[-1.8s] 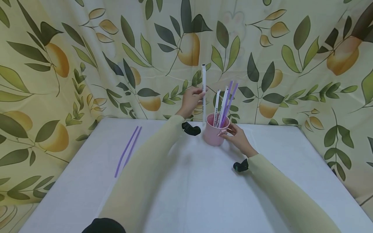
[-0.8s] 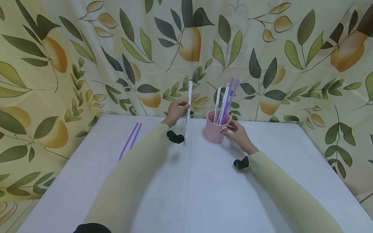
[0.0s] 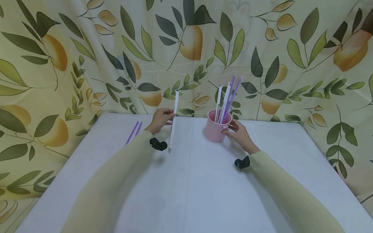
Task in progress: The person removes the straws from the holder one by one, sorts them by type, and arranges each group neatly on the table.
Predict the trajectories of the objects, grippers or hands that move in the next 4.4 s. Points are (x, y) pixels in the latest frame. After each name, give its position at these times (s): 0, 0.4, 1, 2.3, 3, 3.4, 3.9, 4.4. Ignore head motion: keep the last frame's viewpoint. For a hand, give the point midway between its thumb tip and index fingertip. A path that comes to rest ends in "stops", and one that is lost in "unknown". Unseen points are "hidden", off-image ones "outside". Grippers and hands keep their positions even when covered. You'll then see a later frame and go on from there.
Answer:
white paper-wrapped straw: (174, 121) (164, 125) (153, 132) (158, 146) (159, 146) (158, 147) (158, 151) (158, 151)
left hand: (182, 113) (173, 117) (162, 124) (166, 139) (167, 140) (166, 140) (165, 136) (163, 126)

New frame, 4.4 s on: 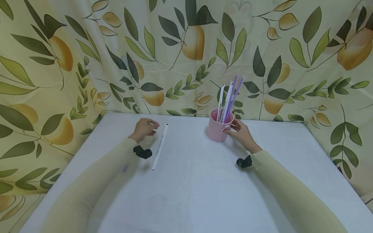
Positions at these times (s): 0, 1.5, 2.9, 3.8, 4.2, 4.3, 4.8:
left hand: (165, 125) (195, 109) (218, 103) (225, 100) (225, 100) (226, 100) (228, 103)

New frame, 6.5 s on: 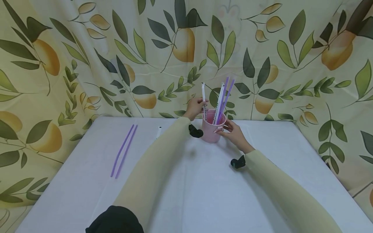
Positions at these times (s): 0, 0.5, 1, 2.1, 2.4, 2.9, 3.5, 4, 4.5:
white paper-wrapped straw: (204, 102) (205, 100) (203, 98) (200, 93) (199, 92) (195, 90) (185, 91) (177, 98) (172, 107)
left hand: (213, 101) (213, 98) (212, 94) (207, 85) (206, 83) (202, 79) (193, 83) (185, 92) (179, 98)

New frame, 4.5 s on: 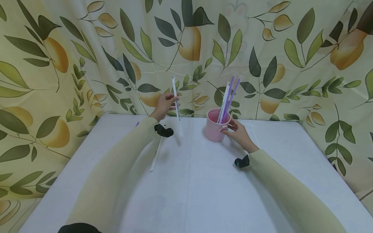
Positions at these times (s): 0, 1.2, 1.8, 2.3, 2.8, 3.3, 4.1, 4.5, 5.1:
white paper-wrapped straw: (177, 106) (169, 130) (166, 139) (167, 143) (169, 145) (169, 145) (167, 146) (167, 146) (166, 150)
left hand: (185, 97) (176, 117) (175, 126) (176, 131) (176, 133) (176, 135) (175, 136) (174, 136) (173, 133)

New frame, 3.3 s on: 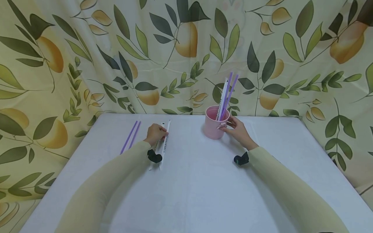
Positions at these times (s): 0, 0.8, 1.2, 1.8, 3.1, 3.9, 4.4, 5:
white paper-wrapped straw: (164, 145) (164, 146) (163, 146) (166, 127) stops
left hand: (174, 133) (174, 134) (173, 134) (171, 132) (181, 115) (204, 99) (216, 97) (225, 99)

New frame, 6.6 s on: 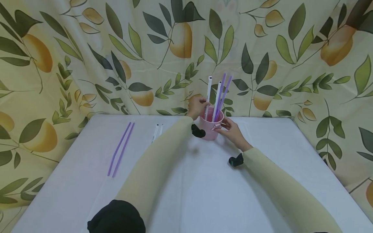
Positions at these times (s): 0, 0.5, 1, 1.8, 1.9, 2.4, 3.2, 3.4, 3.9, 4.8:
white paper-wrapped straw: (208, 99) (205, 97) (202, 97) (202, 97) (202, 96) (200, 91) (195, 85) (193, 82) (188, 86) (172, 112)
left hand: (216, 102) (213, 100) (211, 101) (210, 100) (210, 100) (209, 93) (203, 82) (202, 80) (197, 85) (181, 107)

